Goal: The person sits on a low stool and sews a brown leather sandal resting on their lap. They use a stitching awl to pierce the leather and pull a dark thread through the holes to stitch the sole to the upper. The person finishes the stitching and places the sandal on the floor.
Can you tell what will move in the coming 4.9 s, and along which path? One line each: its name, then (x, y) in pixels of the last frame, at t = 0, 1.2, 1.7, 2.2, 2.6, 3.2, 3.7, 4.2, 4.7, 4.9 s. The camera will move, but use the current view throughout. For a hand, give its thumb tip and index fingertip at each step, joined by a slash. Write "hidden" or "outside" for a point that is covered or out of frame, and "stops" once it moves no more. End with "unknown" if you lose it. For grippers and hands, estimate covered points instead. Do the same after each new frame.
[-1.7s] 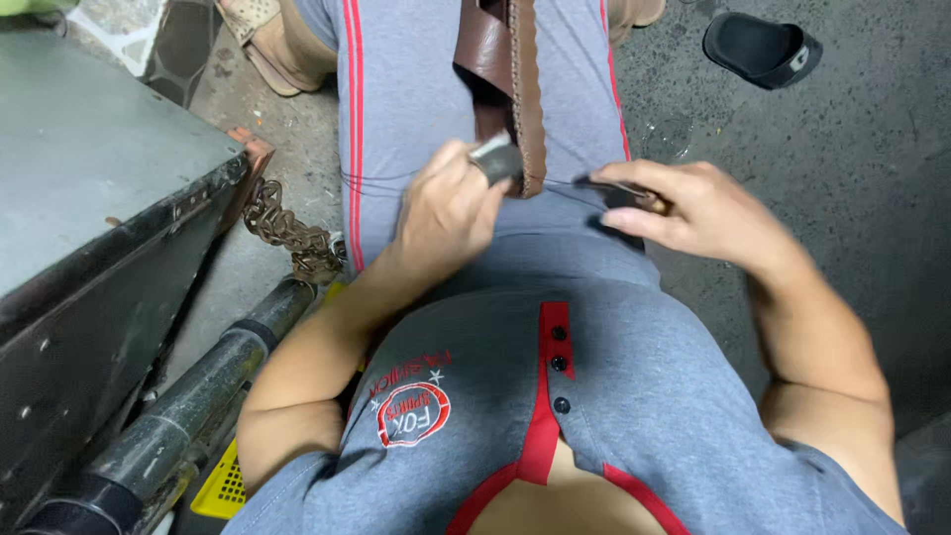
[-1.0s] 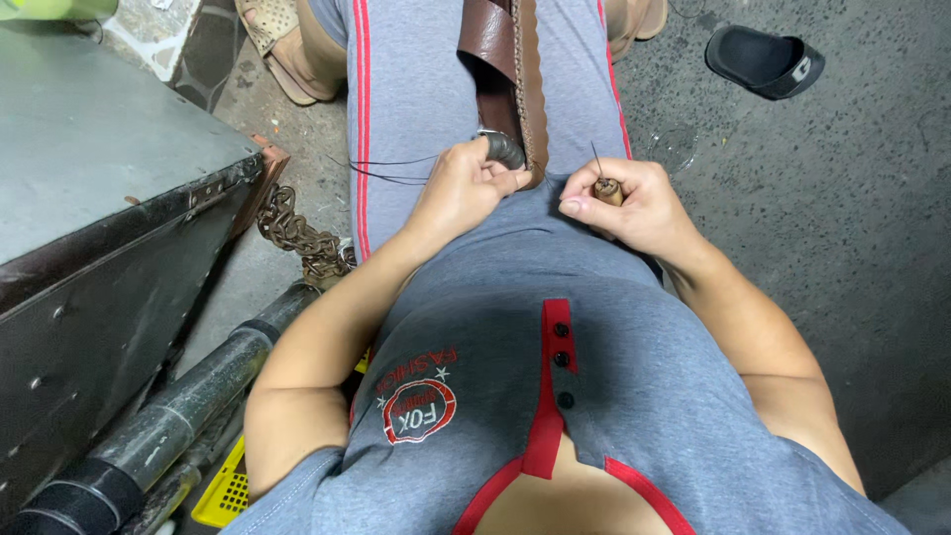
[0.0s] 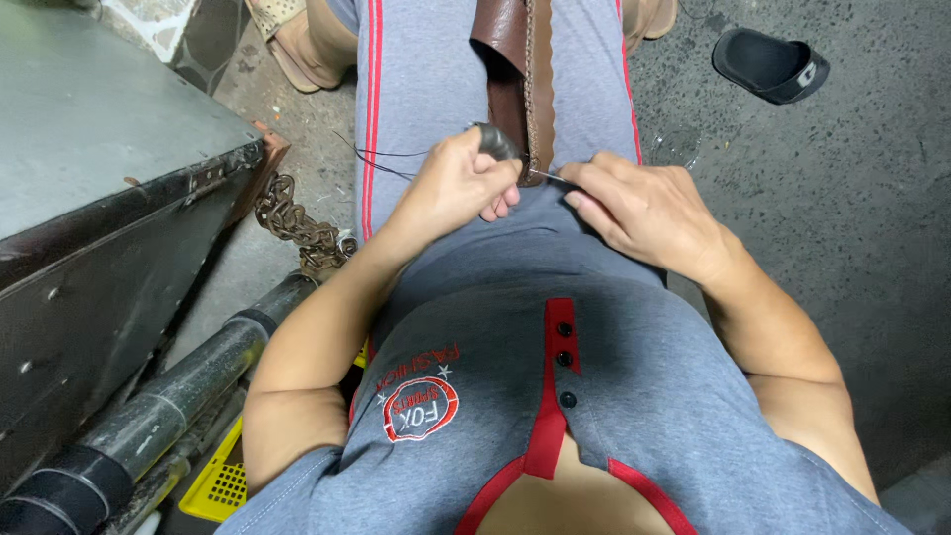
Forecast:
wooden-handled stitching awl: (582, 184) (597, 153) (594, 141) (621, 129) (588, 170) (592, 161) (576, 150) (569, 175) (571, 170) (573, 166)
dark thread: (410, 160) (494, 157) (527, 97) (523, 166) (467, 170) (392, 170) (392, 170) (387, 180) (395, 182) (398, 179)
left hand: (518, 171)/(518, 172) (472, 117)/(488, 127) outside (485, 161)/(486, 168) (424, 121)/(375, 139) (539, 187)/(499, 160) (540, 183)/(494, 165) (509, 203)/(514, 207) (499, 169)/(494, 176) (504, 182)/(502, 190)
right hand: (571, 198)/(560, 177) (556, 156)/(565, 159) (548, 167)/(552, 169) (588, 145)/(581, 118) (580, 186)/(553, 147) (589, 179)/(552, 141) (566, 169)/(538, 141) (547, 190)/(531, 175) (563, 178)/(537, 166) (565, 180)/(532, 159)

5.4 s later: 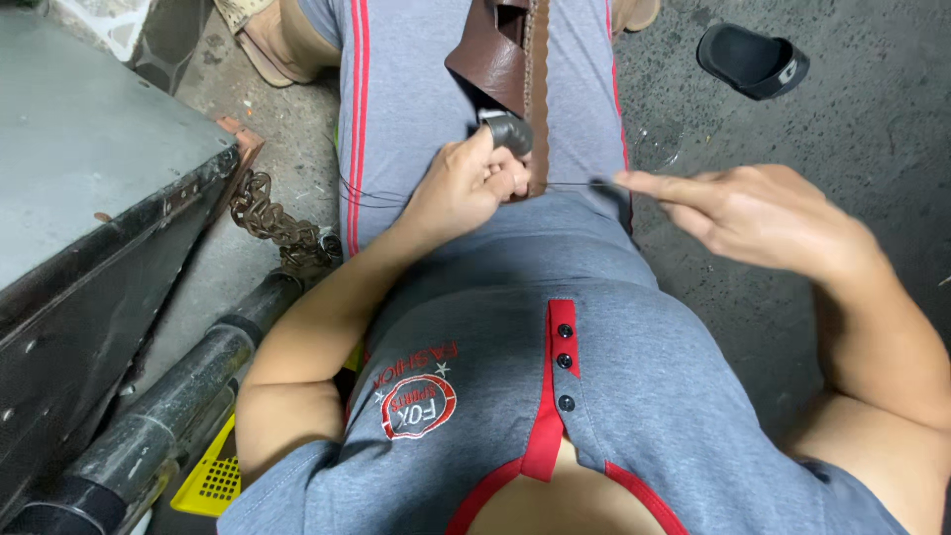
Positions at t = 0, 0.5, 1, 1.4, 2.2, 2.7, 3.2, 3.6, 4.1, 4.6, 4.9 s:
wooden-handled stitching awl: (654, 193) (598, 205) (588, 218) (573, 207) (565, 212) (546, 206) (550, 212) (557, 205) (850, 136) (573, 173) (572, 163)
dark thread: (395, 198) (394, 190) (398, 194) (389, 199) (388, 199) (384, 198) (382, 200) (380, 201) (379, 203) (369, 195) (454, 189)
left hand: (514, 170)/(515, 162) (513, 207)/(507, 203) (526, 194)/(515, 208) (515, 203)/(517, 202) (506, 201)/(508, 203) (515, 194)/(517, 197) (509, 192)/(511, 198) (504, 187)/(505, 192) (491, 180)/(493, 161) (507, 199)/(514, 180) (488, 56)/(489, 81)
right hand: (663, 211)/(605, 182) (553, 222)/(556, 213) (544, 224)/(551, 221) (552, 224)/(554, 190) (555, 220)/(545, 206) (521, 200)/(520, 197) (529, 209)/(532, 200) (550, 217)/(544, 200) (905, 80)/(893, 53) (538, 181)/(546, 176) (533, 183)/(541, 188)

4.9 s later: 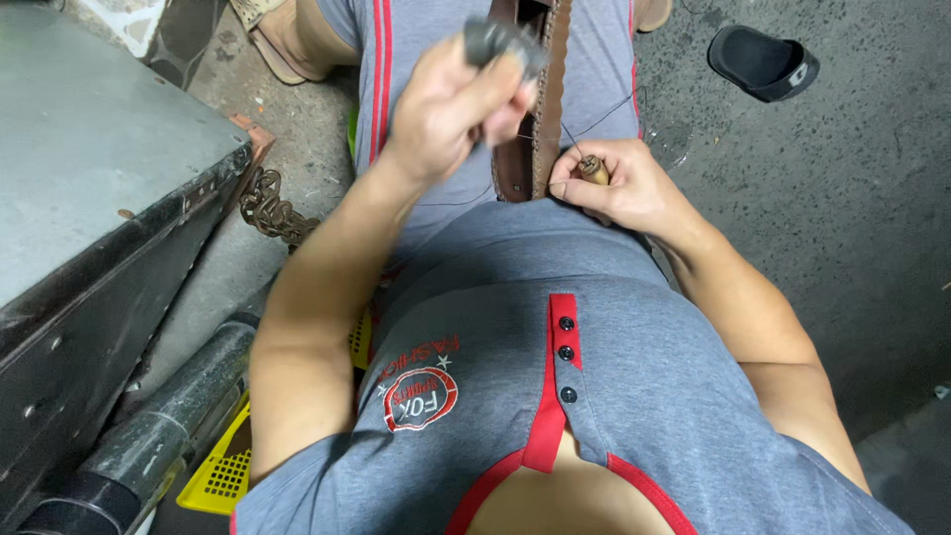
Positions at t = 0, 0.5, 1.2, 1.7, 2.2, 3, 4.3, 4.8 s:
wooden-handled stitching awl: (590, 168) (634, 168) (595, 193) (601, 187) (578, 170) (578, 184) (636, 199) (615, 218)
dark thread: (475, 193) (523, 186) (399, 176) (399, 176) (399, 176) (409, 192) (426, 181) (426, 179)
left hand: (517, 65)/(516, 88) (516, 137)/(536, 133) (518, 208)/(494, 155) (544, 206)/(502, 178) (543, 199)/(505, 171) (494, 225)/(473, 227) (533, 198)/(515, 198) (541, 230)/(540, 221)
right hand: (551, 188)/(558, 193) (587, 201)/(591, 195) (591, 206)/(561, 169) (590, 208)/(559, 166) (569, 185)/(546, 165) (568, 203)/(550, 190) (603, 218)/(600, 189) (564, 224)/(566, 220)

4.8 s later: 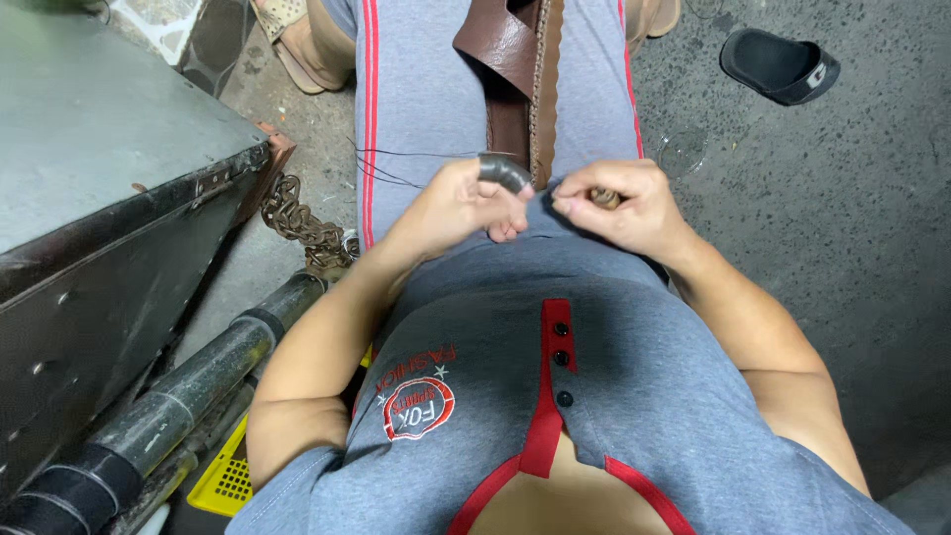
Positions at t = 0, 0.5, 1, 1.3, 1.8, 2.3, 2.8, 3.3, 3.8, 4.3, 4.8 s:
wooden-handled stitching awl: (603, 195) (572, 189) (570, 187) (742, 112) (565, 157) (586, 142) (645, 117) (587, 172) (592, 163) (574, 149) (574, 168)
dark thread: (416, 159) (410, 156) (410, 157) (400, 156) (392, 163) (396, 110) (565, 161) (420, 158) (395, 150) (395, 150) (392, 164)
left hand: (530, 209)/(530, 202) (520, 182)/(519, 182) (513, 181)/(515, 180) (496, 166)/(498, 165) (506, 180)/(489, 185) outside/(529, 54) (521, 122)/(550, 137) (297, 96)/(265, 92) (535, 187)/(485, 162) (542, 180)/(493, 151) (498, 198)/(483, 199)
right hand: (552, 202)/(554, 198) (566, 202)/(556, 179) (561, 199)/(552, 184) (738, 103)/(714, 68) (550, 155)/(560, 155) (546, 164)/(556, 166) (595, 150)/(597, 142) (586, 185)/(556, 148) (587, 184)/(550, 144) (571, 165)/(542, 142) (564, 185)/(544, 174)

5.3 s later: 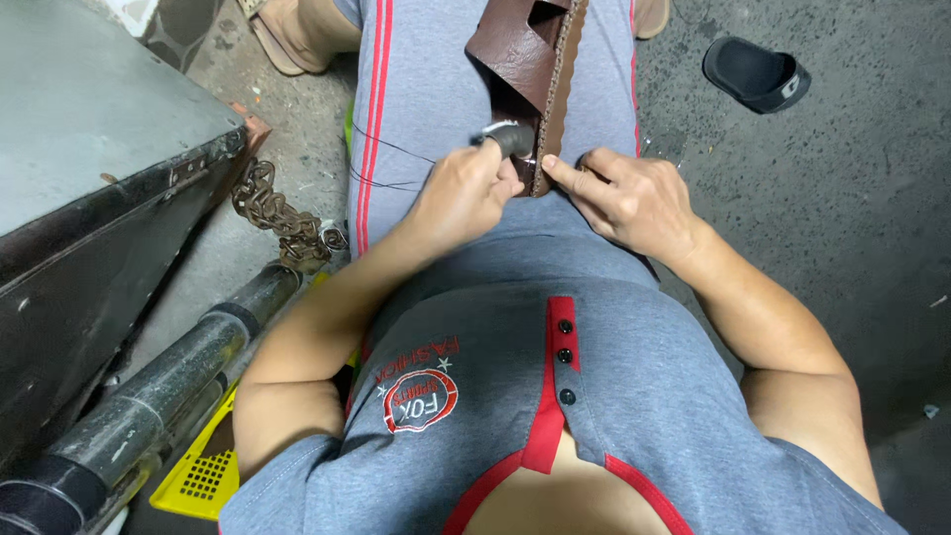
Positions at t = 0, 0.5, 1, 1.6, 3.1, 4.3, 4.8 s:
wooden-handled stitching awl: (582, 172) (670, 185) (618, 191) (616, 215) (600, 157) (599, 177) (603, 163)
dark thread: (401, 160) (409, 157) (408, 156) (412, 152) (369, 176) (420, 152) (391, 148)
left hand: (514, 182)/(505, 181) (533, 156)/(527, 140) (519, 185)/(511, 176) (541, 165)/(533, 170) (507, 157)/(515, 156) (243, 54)/(219, 56) (544, 187)/(497, 152)
right hand: (573, 188)/(545, 169) (683, 203)/(629, 167) (572, 201)/(578, 192) (567, 220)/(568, 211) (560, 160)/(568, 161) (590, 188)/(567, 150) (591, 186)/(559, 144)

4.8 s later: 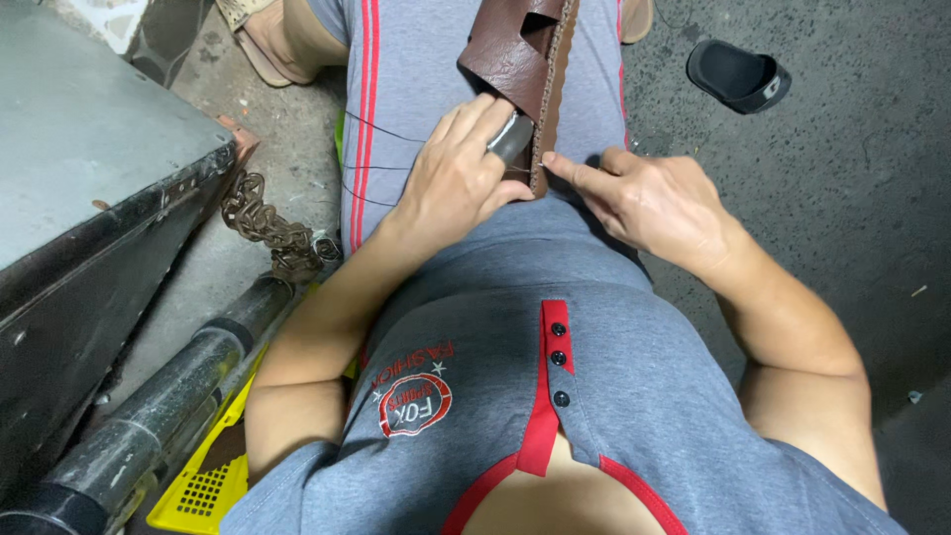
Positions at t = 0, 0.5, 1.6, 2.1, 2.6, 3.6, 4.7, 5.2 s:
wooden-handled stitching awl: (591, 175) (574, 162) (597, 176) (683, 199) (597, 218) (806, 166) (600, 153) (637, 163)
dark thread: (383, 166) (383, 166) (385, 172) (395, 171) (405, 180) (556, 173) (536, 108) (572, 177)
left hand: (535, 200)/(487, 167) (545, 187)/(498, 156) (526, 179)/(529, 143) (519, 150)/(515, 138) (550, 188)/(537, 197) (490, 176)/(496, 159) outside (558, 156)/(580, 133)
right hand: (581, 197)/(548, 158) (565, 184)/(541, 154) (590, 189)/(552, 167) (667, 217)/(630, 169) (551, 222)/(557, 217) (854, 100)/(850, 63) (560, 172)/(562, 172) (590, 186)/(593, 179)

